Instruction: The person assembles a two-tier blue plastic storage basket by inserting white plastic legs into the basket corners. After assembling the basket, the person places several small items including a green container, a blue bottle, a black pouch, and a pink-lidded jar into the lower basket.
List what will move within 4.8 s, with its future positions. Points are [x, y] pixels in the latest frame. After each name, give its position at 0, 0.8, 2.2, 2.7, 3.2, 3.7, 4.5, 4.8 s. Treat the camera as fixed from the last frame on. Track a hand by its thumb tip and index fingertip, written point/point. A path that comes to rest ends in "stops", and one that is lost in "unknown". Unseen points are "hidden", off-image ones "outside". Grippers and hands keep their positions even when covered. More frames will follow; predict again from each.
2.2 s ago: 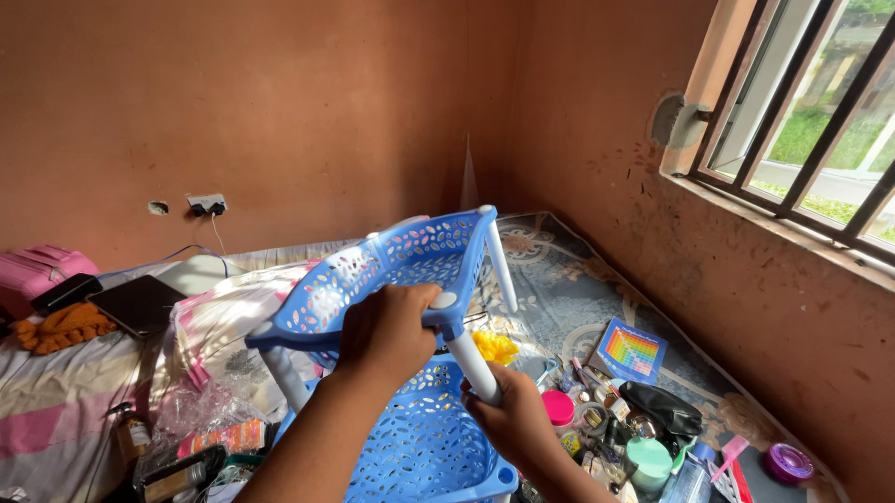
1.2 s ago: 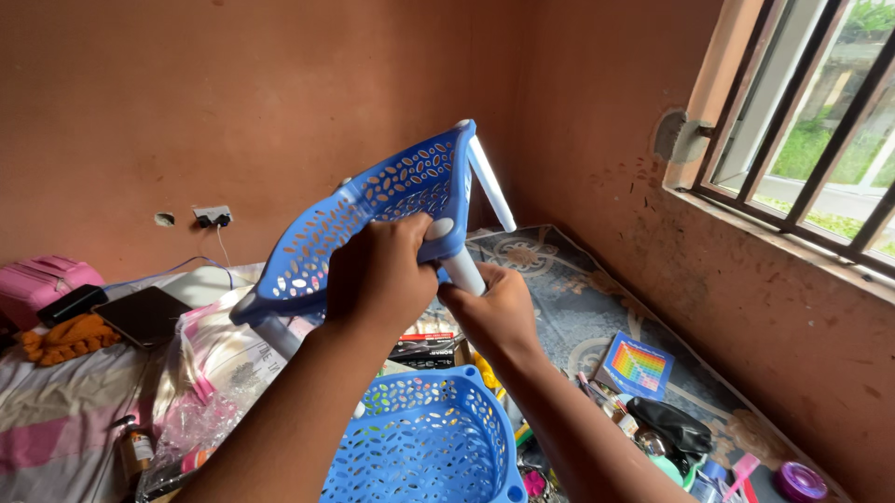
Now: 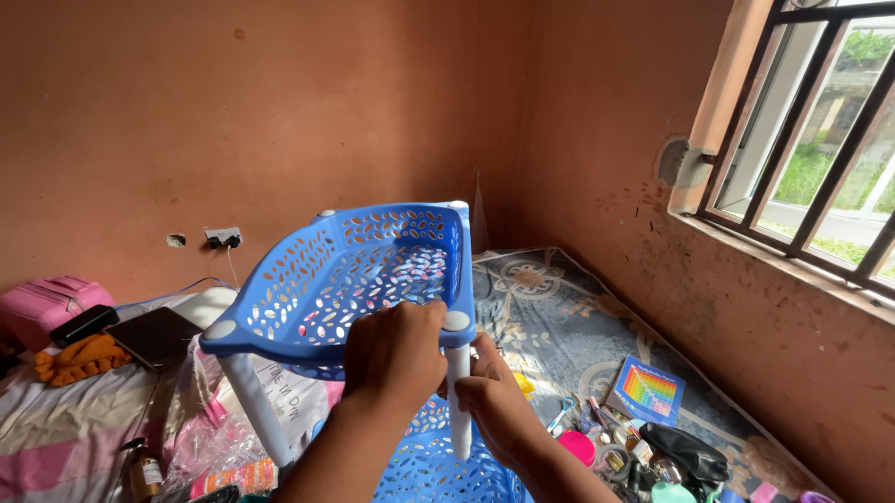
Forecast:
blue plastic basket with white legs: [361, 286] [364, 285] [366, 298] stops

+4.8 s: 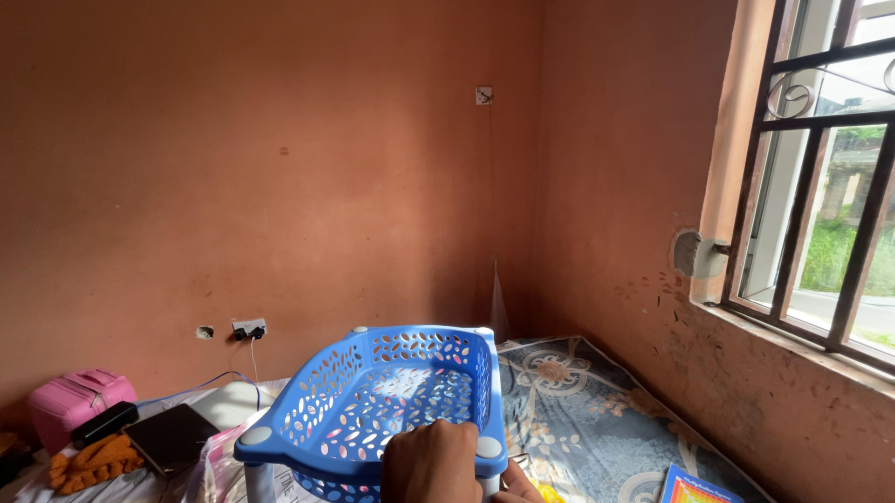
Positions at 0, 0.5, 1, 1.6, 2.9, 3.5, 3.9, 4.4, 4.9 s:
blue plastic basket with white legs: [386, 402] [387, 404] [384, 415] [440, 396] [434, 483] outside outside outside outside
left hand: [459, 473]/[462, 450] [460, 472]/[463, 450] [469, 456]/[468, 442] [422, 465]/[448, 450] outside outside outside outside outside
right hand: [495, 493]/[481, 439] [488, 493]/[480, 438] [479, 479]/[494, 468] [564, 435]/[543, 441] [572, 480]/[564, 465] outside outside outside outside

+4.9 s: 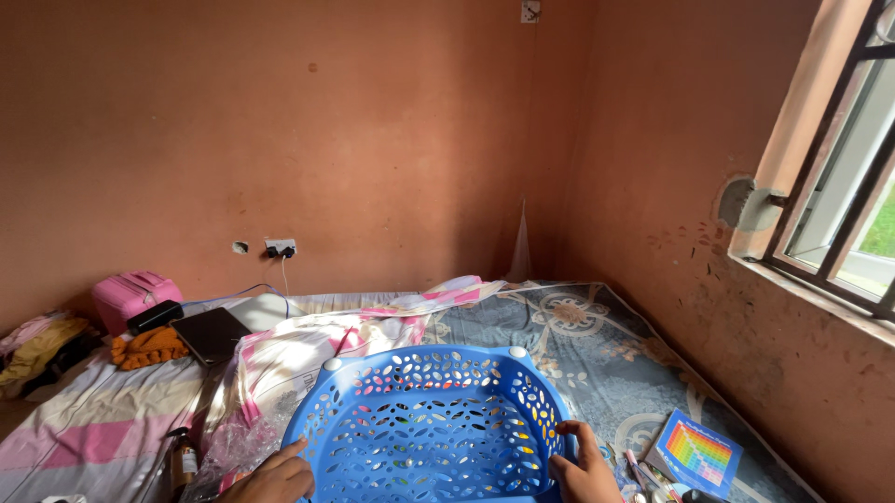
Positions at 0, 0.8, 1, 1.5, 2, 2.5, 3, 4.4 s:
blue plastic basket with white legs: [431, 436] [422, 433] [427, 435] [425, 448] [424, 450] [428, 461] [425, 459] [418, 483]
left hand: [304, 495]/[299, 496] [311, 479]/[272, 421] [299, 478]/[275, 418] [292, 482]/[272, 422] [294, 490]/[272, 427] [291, 500]/[269, 436] [308, 496]/[274, 435] [327, 466]/[303, 403]
right hand: [552, 459]/[556, 431] [552, 466]/[556, 434] outside/[539, 502] outside outside outside [540, 404]/[542, 386] outside

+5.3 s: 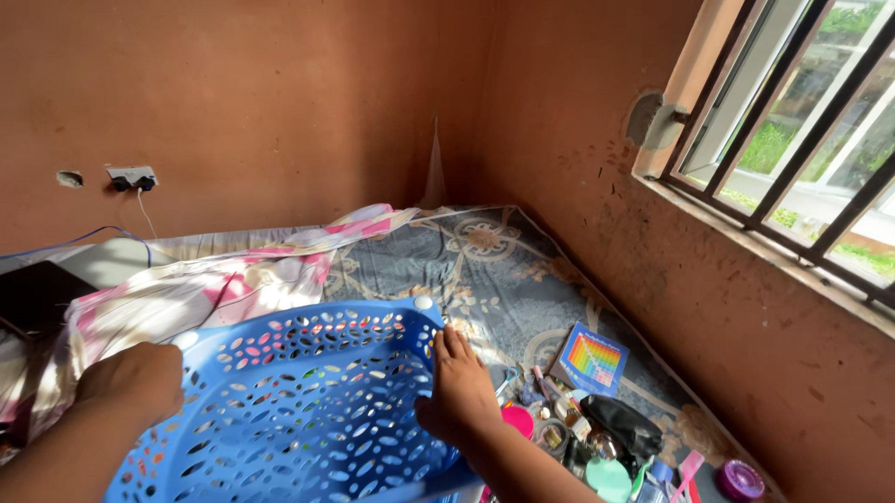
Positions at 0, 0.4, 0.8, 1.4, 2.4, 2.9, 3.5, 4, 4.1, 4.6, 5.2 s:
blue plastic basket with white legs: [301, 412] [322, 400] [319, 403] [318, 416] [344, 396] [308, 252] [313, 299] [319, 385] [320, 385] [304, 387] [298, 398]
two-tier blue plastic basket rack: hidden hidden hidden hidden outside [308, 452] [318, 474] outside outside outside outside
left hand: [170, 399]/[160, 386] [190, 401]/[173, 385] [199, 411]/[170, 341] [214, 403]/[183, 328] [201, 409]/[162, 396] [90, 232]/[87, 226] [128, 307]/[120, 297] [143, 434]/[135, 397] [143, 433]/[130, 394] [125, 425]/[112, 427] [85, 458]/[88, 452]
right hand: [421, 404]/[443, 332] [426, 410]/[439, 338] [430, 380]/[464, 311] [451, 376]/[483, 300] [484, 378]/[486, 336] [499, 239]/[499, 246] [481, 284]/[472, 281] [460, 381]/[460, 344] [457, 382]/[461, 346] [453, 399]/[468, 367] [445, 435]/[465, 392]

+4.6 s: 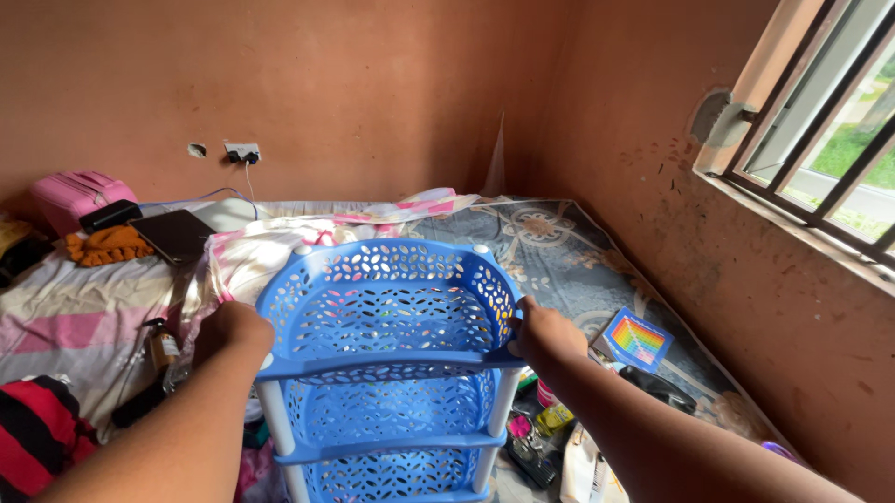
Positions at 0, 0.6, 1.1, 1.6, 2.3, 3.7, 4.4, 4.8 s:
blue plastic basket with white legs: [389, 312] [388, 317] [383, 319] [388, 312] [358, 335] stops
two-tier blue plastic basket rack: [387, 433] [385, 439] [383, 434] [388, 426] [492, 393] stops
black pouch: [660, 388] [660, 388] [660, 388] [660, 388] [660, 388] [682, 320] [379, 251] [463, 269]
left hand: [265, 317]/[253, 320] [248, 328]/[245, 328] [253, 331]/[246, 320] [272, 311]/[263, 309] [606, 282]/[599, 286] [633, 341]/[639, 290] [367, 267]/[338, 266] [462, 316]/[442, 313]
right hand: [509, 330]/[523, 308] [504, 347]/[519, 326] [492, 357]/[506, 304] [516, 337]/[518, 297] [716, 372]/[710, 375] [697, 323]/[710, 314] [592, 281]/[582, 279] [616, 381]/[613, 385]

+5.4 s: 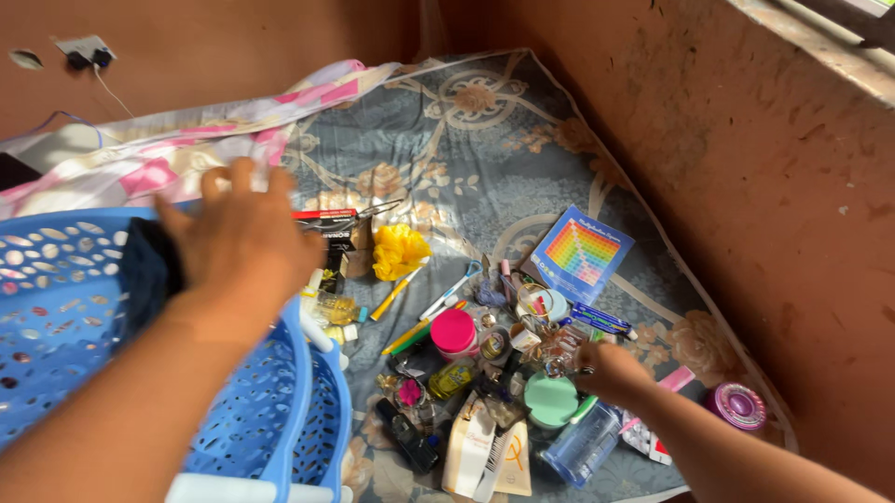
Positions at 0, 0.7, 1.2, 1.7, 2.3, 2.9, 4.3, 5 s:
black pouch: [148, 272] [148, 272] [148, 272] [148, 272] [148, 272] [148, 272] [148, 272] [169, 304]
mint green round container: [551, 400] [555, 403] [475, 217] [48, 284] [82, 296] [88, 301] stops
clear blue bottle with blue cap: [585, 443] [585, 443] [585, 443] [585, 443] [585, 443] [581, 445] [133, 223] outside
left hand: [313, 240]/[278, 180] [295, 262]/[276, 235] [366, 204]/[355, 189] outside/[35, 261] [95, 274]/outside [311, 271]/[278, 233] [241, 202]/[243, 166] [25, 261]/outside
right hand: [575, 385]/[583, 362] [554, 436]/[564, 381] [469, 256]/[514, 178] [467, 269]/[494, 227] [533, 344]/[555, 312] [586, 428]/[590, 389] [220, 259]/[256, 164] [176, 305]/[180, 264]

